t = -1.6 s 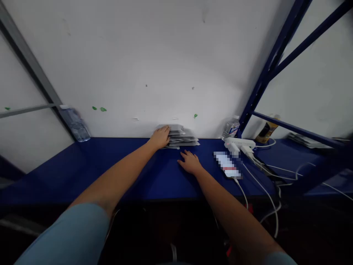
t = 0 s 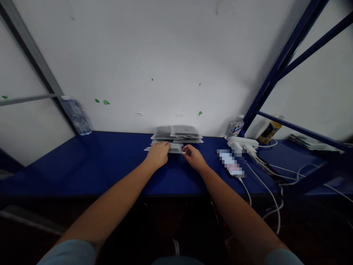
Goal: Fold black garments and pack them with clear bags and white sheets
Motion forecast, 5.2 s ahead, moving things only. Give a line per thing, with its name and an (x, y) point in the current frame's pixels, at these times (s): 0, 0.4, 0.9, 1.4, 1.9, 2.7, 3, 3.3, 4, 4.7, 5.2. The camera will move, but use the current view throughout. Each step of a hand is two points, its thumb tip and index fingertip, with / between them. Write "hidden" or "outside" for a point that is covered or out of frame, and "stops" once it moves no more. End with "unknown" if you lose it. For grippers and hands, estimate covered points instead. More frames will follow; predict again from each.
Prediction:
clear plastic bag with printed logo: (167, 148) (161, 147) (161, 147) (161, 147) (168, 147) (171, 147) (171, 147) (170, 146) (171, 147) (174, 153) (169, 162)
black garment: hidden hidden hidden hidden hidden hidden hidden hidden (171, 150) (178, 160) (178, 164)
left hand: (165, 152)/(171, 147) (181, 156)/(182, 151) (182, 154)/(181, 155) (180, 153)/(179, 155) (176, 151)/(175, 154) (169, 150)/(168, 152) (160, 149)/(161, 151) (153, 147)/(154, 149) (154, 148)/(154, 148) (170, 164)/(165, 167) (163, 152)/(169, 150)
right hand: (182, 154)/(182, 152) (182, 153)/(182, 155) (181, 155)/(182, 157) (182, 154)/(184, 157) (183, 153)/(186, 156) (185, 152)/(187, 155) (186, 151)/(189, 154) (186, 150)/(189, 154) (188, 150)/(190, 149) (178, 164)/(171, 158) (181, 164)/(168, 164)

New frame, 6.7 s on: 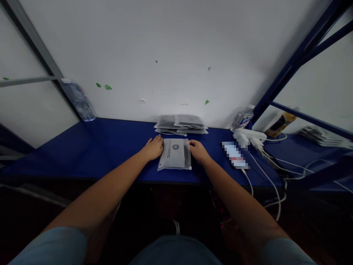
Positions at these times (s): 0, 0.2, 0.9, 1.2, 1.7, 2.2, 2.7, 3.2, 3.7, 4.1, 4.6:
clear plastic bag with printed logo: (175, 154) (176, 154) (175, 153) (173, 152) (173, 154) (154, 156) (137, 152) (134, 150) stops
black garment: (184, 154) (185, 153) (196, 152) (197, 154) (196, 154) (187, 153) (171, 147) (170, 146) (173, 146) (177, 146) (182, 149)
left hand: (161, 145)/(164, 139) (163, 146)/(165, 138) (162, 147)/(165, 136) (171, 153)/(172, 145) (165, 155)/(167, 145) (148, 153)/(149, 143) (157, 151)/(155, 142) (158, 149)/(157, 141) (162, 150)/(163, 141) stops
right hand: (185, 147)/(184, 146) (187, 146)/(185, 146) (198, 143)/(196, 141) (190, 146)/(189, 141) (199, 145)/(197, 140) (181, 154)/(187, 143) (159, 155)/(169, 140) (163, 156)/(168, 142) (168, 151)/(162, 141) (191, 144)/(186, 137) (199, 153)/(201, 148)

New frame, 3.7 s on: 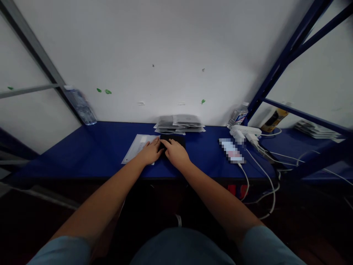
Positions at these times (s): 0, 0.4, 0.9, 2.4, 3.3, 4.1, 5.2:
black garment: (172, 145) (176, 145) (180, 147) (178, 145) (176, 143) (177, 144) (179, 153)
left hand: (162, 149)/(162, 140) (163, 150)/(161, 140) (163, 150)/(160, 140) (163, 152)/(163, 141) (164, 136)/(167, 134) (162, 136)/(163, 135) (171, 140)/(170, 144)
right hand: (168, 150)/(162, 141) (190, 142)/(184, 135) (198, 150)/(199, 146) (201, 146)/(199, 134) (186, 137)/(187, 134) (190, 134)/(189, 132) (190, 143)/(186, 142)

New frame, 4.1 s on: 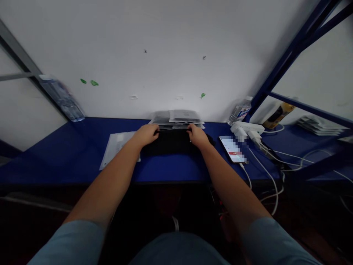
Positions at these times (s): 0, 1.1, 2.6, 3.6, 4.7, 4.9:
black garment: (174, 143) (176, 154) stops
clear bag containing a black garment: (184, 116) (184, 116) (184, 116) (185, 116) (173, 126) (173, 127)
left hand: (157, 134)/(159, 133) (167, 139)/(166, 142) (172, 148)/(166, 138) (177, 128)/(179, 116) (160, 130)/(168, 123) (158, 131)/(167, 124)
right hand: (188, 131)/(187, 129) (188, 142)/(184, 141) (177, 147)/(182, 137) (193, 131)/(190, 133) (183, 136)/(185, 124) (183, 135)/(183, 130)

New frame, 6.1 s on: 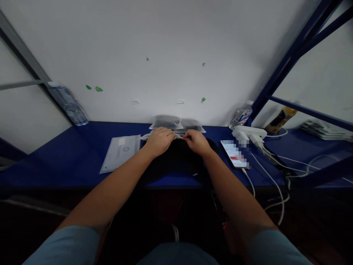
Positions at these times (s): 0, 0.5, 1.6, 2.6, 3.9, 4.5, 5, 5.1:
clear bag containing a black garment: (163, 135) (168, 134) (172, 134) stops
right hand: (184, 138)/(184, 140) (181, 138)/(181, 138) (178, 138)/(178, 137) (177, 139)/(178, 143) (176, 139)/(175, 141) (175, 140)/(175, 142) (176, 140)/(178, 141) (176, 140)/(179, 141)

